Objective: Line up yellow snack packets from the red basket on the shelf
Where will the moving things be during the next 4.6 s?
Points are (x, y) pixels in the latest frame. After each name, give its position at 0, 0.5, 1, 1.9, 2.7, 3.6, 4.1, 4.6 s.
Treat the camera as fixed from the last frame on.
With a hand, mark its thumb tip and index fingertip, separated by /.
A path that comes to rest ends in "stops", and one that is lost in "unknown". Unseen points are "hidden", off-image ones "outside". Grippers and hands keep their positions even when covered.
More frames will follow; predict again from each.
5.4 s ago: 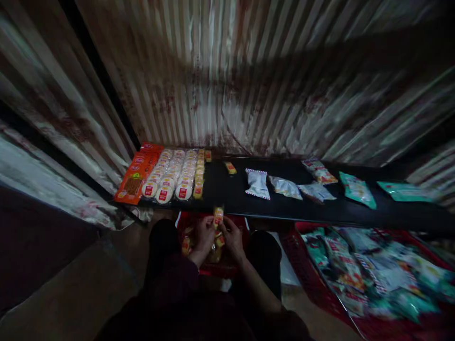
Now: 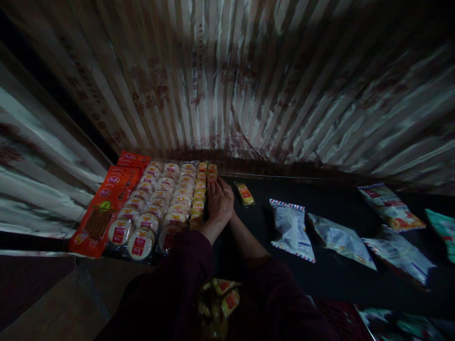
yellow snack packet: hidden hidden hidden hidden hidden (213, 338) outside outside

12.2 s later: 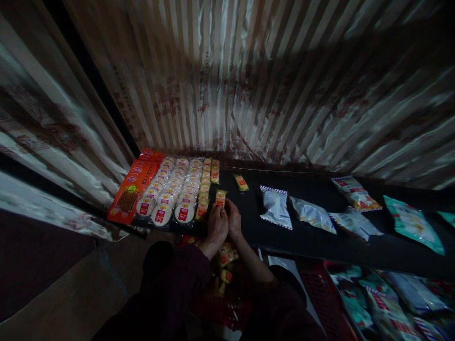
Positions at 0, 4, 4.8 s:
yellow snack packet: (220, 199) (215, 184) (215, 181)
left hand: (222, 210)/(224, 205) (232, 190)/(230, 177) (233, 186)/(229, 178)
right hand: (223, 209)/(224, 200) (219, 190)/(219, 184) (220, 183)/(218, 178)

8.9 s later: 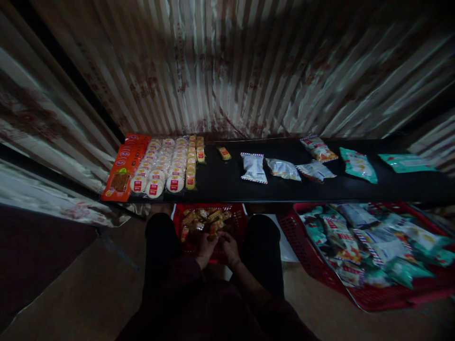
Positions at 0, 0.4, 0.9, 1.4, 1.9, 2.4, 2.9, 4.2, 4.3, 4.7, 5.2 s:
yellow snack packet: (214, 231) (213, 232) (210, 235) (208, 235) (208, 235) (212, 232) (214, 232) (215, 206) (215, 203) (215, 194) (211, 185)
left hand: (216, 236)/(213, 236) (213, 237)/(213, 236) (208, 235)/(211, 240) (205, 235)/(210, 239) (208, 239)/(207, 237) (214, 244)/(210, 241) (210, 241)/(213, 235) (208, 218)/(213, 210) (208, 216)/(213, 208) (208, 208)/(213, 198) (207, 198)/(210, 187)
right hand: (218, 235)/(218, 234) (215, 238)/(215, 235) (216, 240)/(215, 236) (216, 239)/(214, 237) (215, 239)/(213, 237) (213, 239)/(212, 241) (217, 234)/(216, 230) (219, 214)/(219, 206) (218, 211)/(219, 203) (217, 201)/(218, 195) (214, 190)/(215, 184)

